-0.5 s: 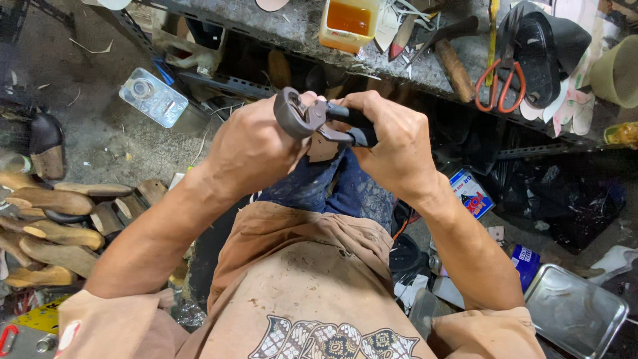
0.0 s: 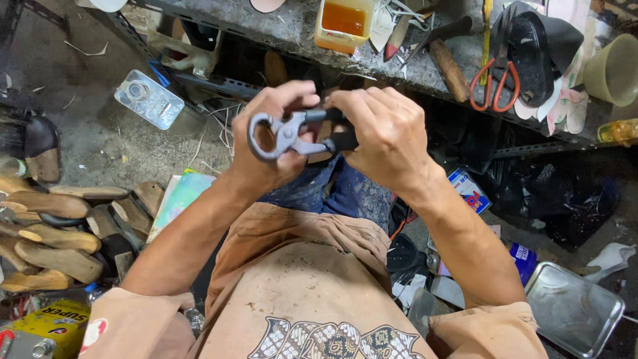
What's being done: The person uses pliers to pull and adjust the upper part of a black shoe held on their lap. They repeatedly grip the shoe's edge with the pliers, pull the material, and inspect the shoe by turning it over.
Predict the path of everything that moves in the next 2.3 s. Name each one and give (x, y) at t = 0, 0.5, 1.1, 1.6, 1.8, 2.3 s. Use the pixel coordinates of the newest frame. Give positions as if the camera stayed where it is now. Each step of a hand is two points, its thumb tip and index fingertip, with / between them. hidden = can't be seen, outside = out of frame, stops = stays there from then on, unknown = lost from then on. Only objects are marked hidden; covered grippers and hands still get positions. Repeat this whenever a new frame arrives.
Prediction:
metal pliers with black handles: (302, 134) (367, 182) (357, 229) (340, 216) (330, 204) (350, 221)
black shoe on wooden last: (309, 120) (315, 140) (327, 161) (317, 155) (309, 147) (324, 152)
left hand: (325, 123)/(316, 95) (328, 157)/(331, 116) (337, 196)/(342, 162) (320, 180)/(328, 149) (310, 172)/(317, 139) (332, 182)/(336, 150)
right hand: (335, 122)/(330, 100) (356, 206)/(351, 202) (364, 259)/(333, 251) (341, 239)/(339, 209) (331, 221)/(331, 202) (357, 250)/(338, 229)

